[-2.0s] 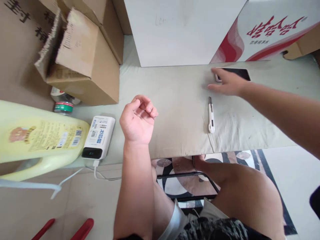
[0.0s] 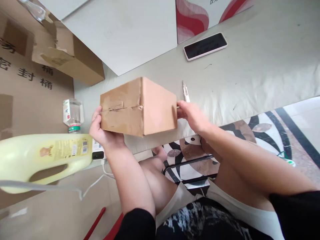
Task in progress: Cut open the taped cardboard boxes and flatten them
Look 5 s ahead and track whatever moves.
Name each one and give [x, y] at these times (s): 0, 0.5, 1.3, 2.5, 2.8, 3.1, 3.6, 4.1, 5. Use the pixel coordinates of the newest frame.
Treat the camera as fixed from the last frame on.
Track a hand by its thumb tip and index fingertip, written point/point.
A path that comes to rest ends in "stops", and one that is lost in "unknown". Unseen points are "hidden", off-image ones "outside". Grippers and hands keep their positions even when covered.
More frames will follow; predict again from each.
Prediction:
white utility knife: [186, 92] [186, 92] [186, 92] [186, 92] [186, 92] [182, 101] [187, 98] [157, 166] [165, 157]
small brown cardboard box: [139, 107] [137, 81] [134, 109] [136, 107] [140, 107] [139, 107] [139, 109] [138, 108] [141, 106]
left hand: [100, 113]/[102, 108] [125, 111]/[149, 111] [132, 128]/[139, 119] [138, 129]/[151, 129] [137, 128]/[151, 129] [138, 129]/[147, 125] [139, 129]/[148, 125] [134, 134]/[131, 129] [142, 127]/[138, 131]
right hand: [180, 99]/[167, 108] [174, 121]/[161, 98] [165, 137]/[153, 131] [167, 134]/[157, 129] [184, 105]/[183, 95] [183, 110]/[182, 97] [191, 114]/[174, 104] [156, 160]/[150, 162] [164, 151]/[157, 155]

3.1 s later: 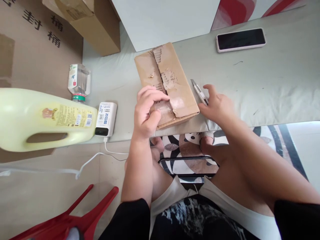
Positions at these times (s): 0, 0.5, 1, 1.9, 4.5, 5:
white utility knife: [200, 93] [244, 77] [188, 147] [190, 141] [202, 83] [202, 83]
small brown cardboard box: [166, 84] [166, 85] [169, 83] [171, 82] [154, 82] [167, 76]
left hand: [159, 108]/[170, 105] [162, 108]/[171, 107] [161, 109]/[153, 106] [168, 106]/[160, 110] unknown
right hand: [199, 103]/[201, 89] [241, 97]/[231, 79] [181, 143]/[175, 143] [185, 137]/[177, 139] [193, 110]/[185, 107] [197, 104]/[199, 94]

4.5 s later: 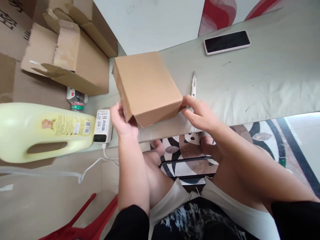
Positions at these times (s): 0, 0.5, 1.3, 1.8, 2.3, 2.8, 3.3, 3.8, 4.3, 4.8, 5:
small brown cardboard box: [146, 88] [157, 81] [157, 83] [165, 94] [162, 100] [152, 85] [146, 83] hidden hidden outside outside
right hand: [185, 111]/[178, 109] [189, 105]/[190, 96] [192, 96]/[194, 79] [220, 83]/[207, 79] [226, 74]/[220, 71] [198, 84]/[201, 89] [190, 101]/[192, 102] [274, 72]/[290, 70] unknown

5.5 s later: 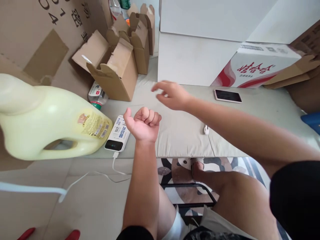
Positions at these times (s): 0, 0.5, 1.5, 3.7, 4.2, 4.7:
small brown cardboard box: [113, 70] [124, 76] [192, 127] [194, 98] [192, 106] [207, 138]
left hand: [126, 108]/[142, 123] [108, 120]/[127, 127] [163, 100]/[182, 104] unknown
right hand: [160, 97]/[152, 93] [138, 86]/[136, 85] [246, 142]/[245, 131] [232, 143]/[224, 123] [243, 147]/[228, 122] [278, 187]/[238, 148]

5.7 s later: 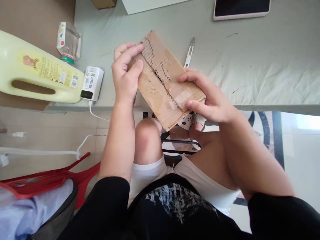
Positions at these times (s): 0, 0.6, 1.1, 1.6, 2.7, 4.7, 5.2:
white utility knife: [190, 54] [190, 54] [190, 54] [190, 54] [194, 68] [245, 97] [229, 107]
small brown cardboard box: [165, 81] [163, 81] [168, 78] [166, 82] [169, 80] [171, 77] [172, 75]
left hand: [146, 64]/[138, 48] [147, 59]/[125, 37] [166, 92]/[165, 82] [165, 103]/[175, 95] [174, 108]/[169, 100] [181, 103]/[177, 96] [182, 103]/[177, 95]
right hand: [186, 111]/[174, 82] [187, 117]/[178, 82] [189, 109]/[177, 91] [191, 70]/[187, 69] [201, 81]/[199, 75] [258, 77]/[230, 100] [214, 96]/[207, 107]

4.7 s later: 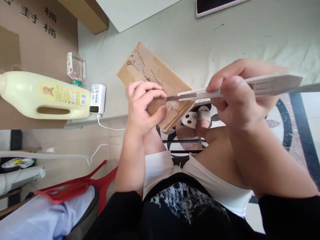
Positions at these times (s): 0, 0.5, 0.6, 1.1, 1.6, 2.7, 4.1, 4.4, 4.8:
right hand: [217, 76]/[205, 98] [190, 97]/[187, 108] [199, 89]/[195, 109] [209, 89]/[196, 108] [205, 95]/[197, 109] [199, 96]/[195, 111] [197, 94]/[196, 112] [198, 93]/[198, 112] [209, 91]/[201, 108]

